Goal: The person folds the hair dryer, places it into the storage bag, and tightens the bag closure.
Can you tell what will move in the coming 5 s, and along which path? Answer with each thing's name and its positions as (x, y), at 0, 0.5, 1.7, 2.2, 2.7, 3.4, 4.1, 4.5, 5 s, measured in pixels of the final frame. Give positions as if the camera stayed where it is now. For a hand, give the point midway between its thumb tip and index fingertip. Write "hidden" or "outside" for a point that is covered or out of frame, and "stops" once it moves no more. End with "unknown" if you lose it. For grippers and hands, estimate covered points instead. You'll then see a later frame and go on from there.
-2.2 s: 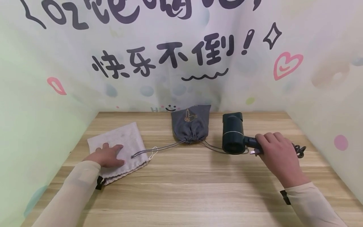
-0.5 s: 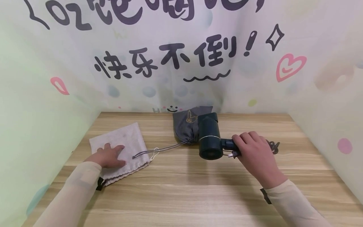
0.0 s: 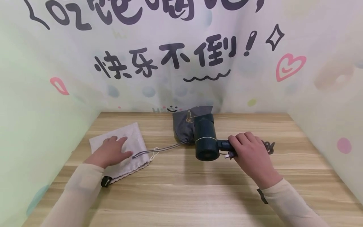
dark teal folding hair dryer: (210, 141) (206, 141) (196, 137) (196, 137) (196, 138) stops
left hand: (130, 146) (182, 144) (204, 142) (201, 142) (201, 144) stops
right hand: (230, 146) (226, 145) (216, 142) (216, 141) (215, 141) (215, 144) (214, 143) stops

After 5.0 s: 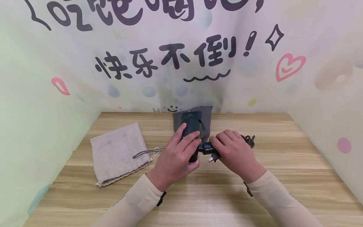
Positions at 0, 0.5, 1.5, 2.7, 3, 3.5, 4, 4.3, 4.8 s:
dark teal folding hair dryer: (195, 141) (195, 140) (196, 141) (198, 143) (196, 142) (198, 145) (197, 148) (198, 149) (200, 150)
right hand: (211, 144) (212, 144) (211, 143) (210, 144) (211, 143) (209, 145) (208, 147) (207, 149) (206, 150)

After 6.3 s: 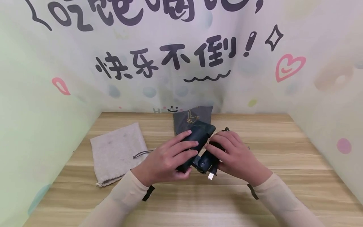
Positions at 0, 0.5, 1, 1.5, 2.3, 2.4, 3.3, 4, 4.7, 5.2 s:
dark teal folding hair dryer: (200, 151) (199, 154) (201, 157) (201, 154) (208, 148) (209, 148) (210, 149) (209, 150) (200, 152) (183, 155)
off-white drawstring bag: (120, 153) (120, 153) (120, 153) (120, 153) (120, 153) (120, 153) (121, 150) (130, 154) (133, 154) (133, 157)
left hand: (192, 158) (190, 162) (192, 165) (190, 162) (137, 151) (128, 158) (123, 157) (140, 150) (142, 151) (148, 153)
right hand: (206, 152) (211, 156) (211, 161) (212, 164) (221, 162) (221, 161) (223, 162) (222, 163) (212, 166) (195, 166)

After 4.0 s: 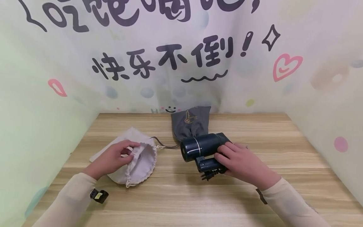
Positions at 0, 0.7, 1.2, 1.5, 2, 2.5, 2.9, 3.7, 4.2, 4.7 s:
dark teal folding hair dryer: (206, 151) (198, 153) (181, 155) (172, 156) (169, 156) (167, 157) (165, 155) (163, 156) stops
left hand: (137, 151) (139, 152) (145, 153) (146, 153) (145, 152) (146, 151) (147, 152) (151, 153) stops
right hand: (220, 163) (209, 167) (192, 167) (183, 167) (179, 167) (175, 168) (172, 166) (167, 166) (167, 168) (173, 169)

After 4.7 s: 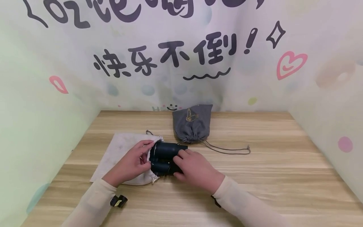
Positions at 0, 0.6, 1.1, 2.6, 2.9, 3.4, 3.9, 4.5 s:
dark teal folding hair dryer: (166, 156) (166, 156) (161, 156) (157, 155) (157, 155) (157, 155) (157, 155) (162, 165)
off-white drawstring bag: (127, 158) (127, 157) (126, 157) (121, 156) (121, 156) (121, 156) (123, 153) (149, 144)
left hand: (153, 153) (155, 152) (156, 152) (149, 154) (149, 154) (150, 153) (148, 153) (160, 156)
right hand: (174, 168) (180, 172) (176, 170) (189, 153) (206, 148) (216, 149) (208, 150) (201, 151)

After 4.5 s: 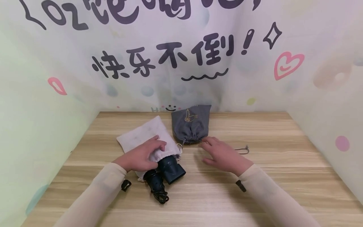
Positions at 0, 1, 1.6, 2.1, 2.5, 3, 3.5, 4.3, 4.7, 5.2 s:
dark teal folding hair dryer: (161, 165) (160, 166) (161, 162) (160, 151) (159, 150) (158, 149) (158, 149) (158, 150) (158, 149) (159, 147)
off-white drawstring bag: (147, 144) (148, 142) (152, 137) (155, 129) (156, 127) stops
left hand: (159, 157) (155, 177) (154, 169) (151, 157) (149, 158) (150, 161) (149, 159) (146, 158) (146, 158) (146, 155)
right hand: (200, 151) (166, 161) (165, 157) (162, 147) (163, 147) (167, 151) (166, 148) (172, 145) (174, 143) (174, 142)

